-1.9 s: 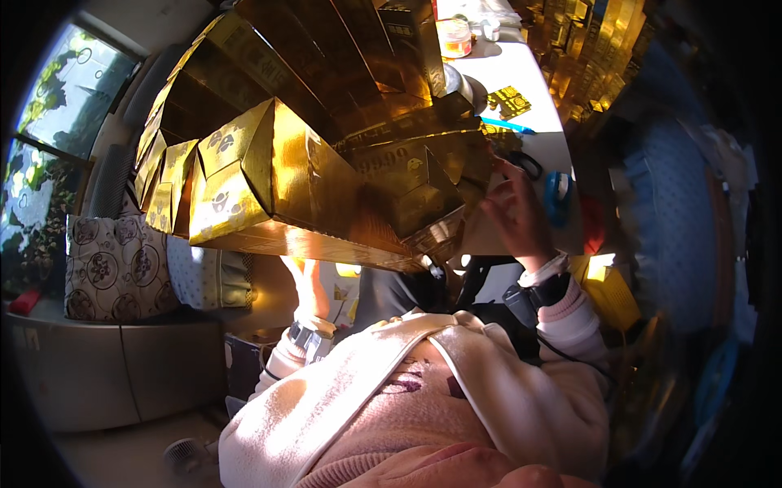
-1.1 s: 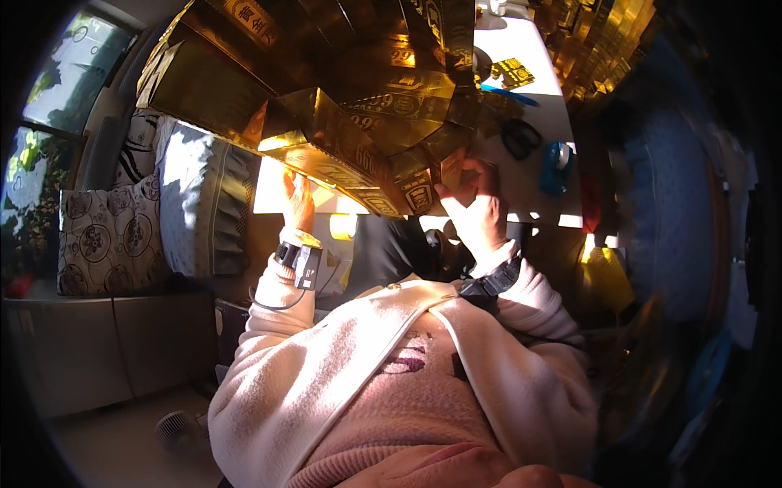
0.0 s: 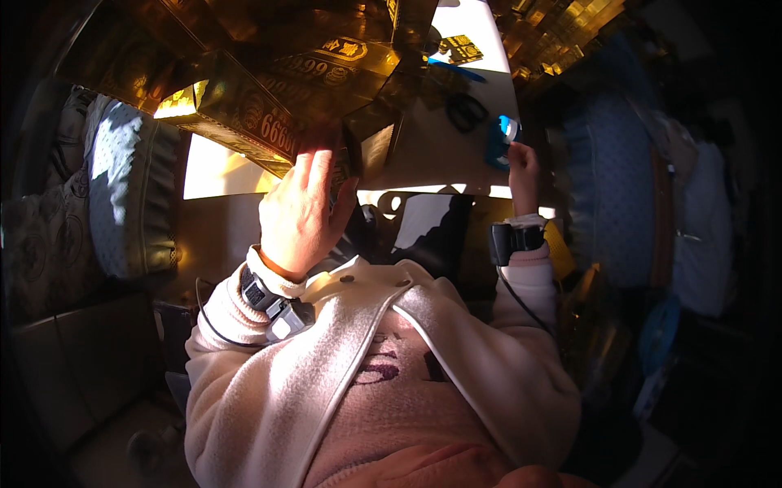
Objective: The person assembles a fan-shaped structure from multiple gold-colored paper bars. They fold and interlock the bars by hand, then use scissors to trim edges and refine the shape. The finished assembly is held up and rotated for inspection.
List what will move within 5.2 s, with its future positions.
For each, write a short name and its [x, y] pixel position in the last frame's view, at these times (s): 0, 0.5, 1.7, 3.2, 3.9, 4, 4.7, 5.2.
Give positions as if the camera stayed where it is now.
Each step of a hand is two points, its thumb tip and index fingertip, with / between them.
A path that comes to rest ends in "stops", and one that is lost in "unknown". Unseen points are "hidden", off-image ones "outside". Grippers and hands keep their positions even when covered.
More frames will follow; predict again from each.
fan-shaped gold paper bar structure: [318, 67] [305, 71] [306, 73] [295, 70] [294, 65] [294, 65] [288, 55] [290, 58]
left hand: [349, 184]/[332, 144] [349, 187]/[336, 145] [349, 189]/[339, 143] [365, 194]/[358, 151] [357, 194]/[355, 153] [355, 194]/[355, 154] [347, 193]/[348, 153] [344, 194]/[330, 152]
right hand: [513, 147]/[512, 147] [520, 150]/[514, 152] [510, 167]/[507, 168] [376, 102]/[384, 102] [357, 121]/[368, 114] [355, 121]/[367, 109] [346, 98]/[352, 83] [407, 98]/[429, 95]

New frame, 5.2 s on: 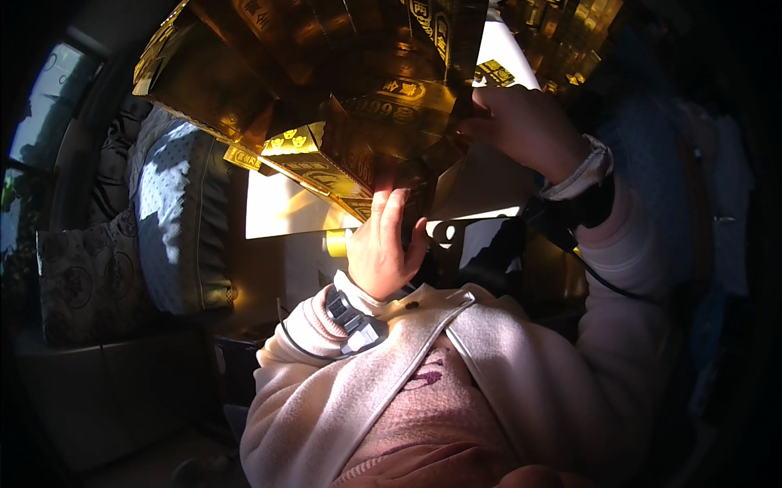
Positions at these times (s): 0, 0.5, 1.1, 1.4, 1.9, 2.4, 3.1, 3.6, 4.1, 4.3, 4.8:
left hand: [418, 222]/[406, 183] [435, 217]/[431, 167] [424, 211]/[431, 170] [420, 222]/[437, 194] [402, 238]/[426, 226] [410, 237]/[433, 220] [436, 205]/[440, 158] [437, 204]/[443, 159] [442, 213]/[450, 181] [442, 213]/[451, 182] [430, 244]/[442, 224]
right hand: [465, 128]/[482, 124] [470, 194]/[458, 185] [567, 160]/[567, 160] [554, 165]/[552, 169] [557, 181]/[555, 188] [552, 181]/[550, 187] [552, 185]/[554, 190] [515, 149]/[515, 152] [431, 133]/[448, 136] [426, 132]/[450, 137] [476, 165]/[485, 161]

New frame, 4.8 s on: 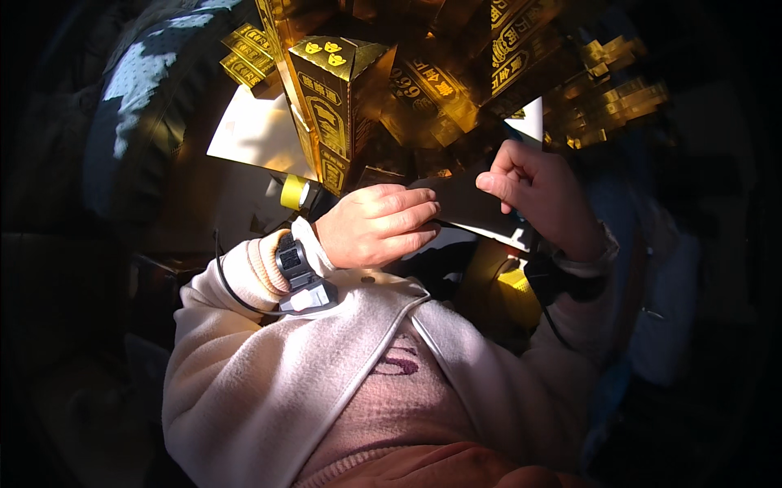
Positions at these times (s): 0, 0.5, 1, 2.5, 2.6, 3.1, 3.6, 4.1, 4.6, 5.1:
fan-shaped gold paper bar structure: [409, 76] [409, 76] [409, 76] [395, 43] [395, 41] [370, 40] [391, 53] stops
left hand: [407, 234]/[428, 222] [276, 224]/[286, 222] [266, 219]/[280, 213] [254, 122]/[240, 84] [248, 122]/[238, 81] [230, 141]/[236, 123] [236, 133]/[250, 123] [240, 100]/[251, 95] [226, 101]/[240, 92] [193, 122]/[205, 104]
right hand: [484, 185]/[490, 184] [302, 437]/[306, 401] [351, 382]/[348, 355] [559, 89]/[540, 54] [560, 75]/[539, 40] [520, 151]/[521, 143] [535, 211]/[530, 203] [542, 342]/[542, 339] [521, 395]/[512, 392] [542, 380]/[536, 378]

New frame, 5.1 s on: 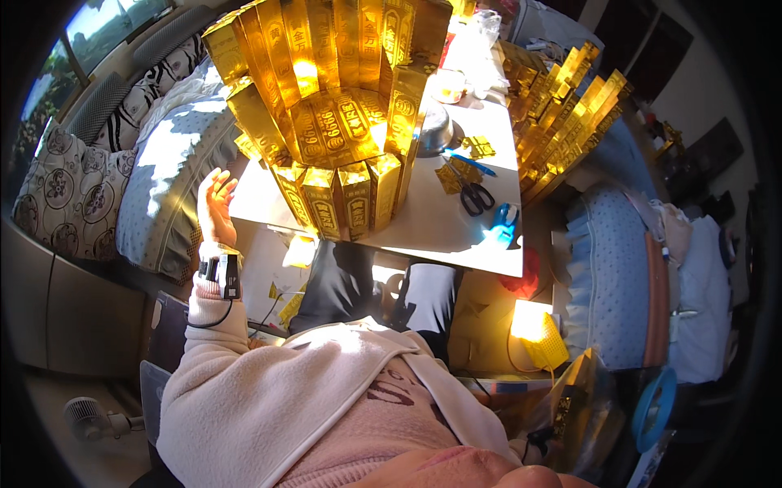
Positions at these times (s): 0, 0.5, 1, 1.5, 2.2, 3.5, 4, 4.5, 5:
panel of joined gold paper bars: [577, 409] [637, 373] [521, 46] outside outside outside outside outside hidden
left hand: [207, 180]/[217, 169] [168, 139]/[192, 101] [359, 40]/[393, 34] outside outside outside outside outside [199, 77]/[213, 70]
right hand: [575, 420]/[568, 421] [616, 406]/[618, 398] [610, 171]/[598, 157] [586, 60]/[574, 40] outside outside outside outside [510, 118]/[508, 110]

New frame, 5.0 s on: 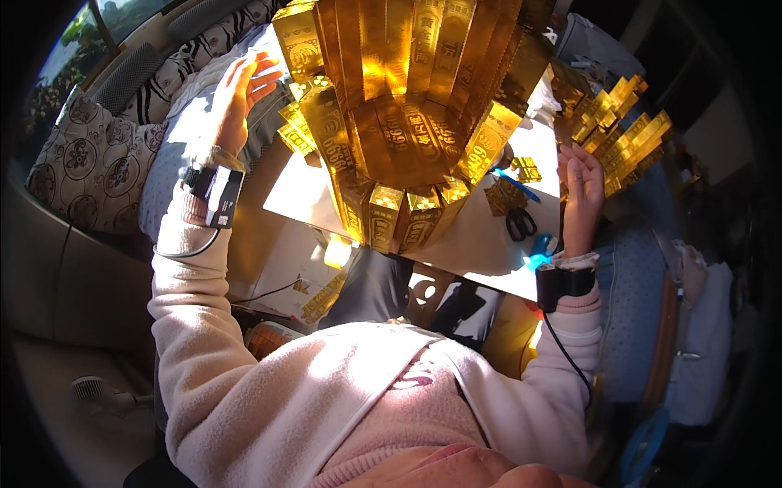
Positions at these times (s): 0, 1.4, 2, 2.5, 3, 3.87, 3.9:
fan-shaped gold paper bar structure: [409, 122] [409, 122] [409, 122] [414, 127] [410, 130] [420, 136] [420, 135]
left hand: [254, 63]/[268, 57] [310, 218]/[315, 209] [298, 186]/[293, 158] [325, 128]/[323, 85] [315, 124]/[340, 88] [334, 125]/[324, 83] [334, 126]/[323, 84]
right hand: [574, 161]/[571, 150] [475, 251]/[476, 234] [498, 274]/[495, 266] [498, 271]/[495, 263] [495, 272]/[492, 264] [541, 270]/[542, 269] [540, 269]/[540, 268]

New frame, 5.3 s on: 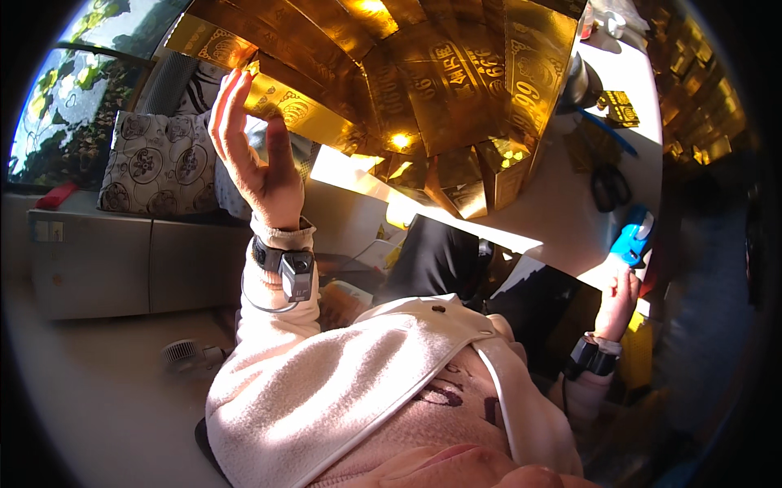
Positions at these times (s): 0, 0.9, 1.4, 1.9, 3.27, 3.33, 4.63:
fan-shaped gold paper bar structure: [422, 79] [423, 79] [430, 85] [428, 82] [425, 64] [424, 64] [448, 58]
left hand: [276, 116]/[247, 79] [294, 114]/[265, 64] [294, 110]/[273, 64] [293, 112]/[263, 67] [299, 110]/[275, 64] [300, 110]/[276, 64] [294, 110]/[275, 56]
right hand: [626, 270]/[622, 273] [641, 258]/[638, 272] [638, 257]/[633, 265] [507, 189]/[508, 191] [359, 105]/[369, 108] [356, 103]/[368, 109] [390, 115]/[389, 102]

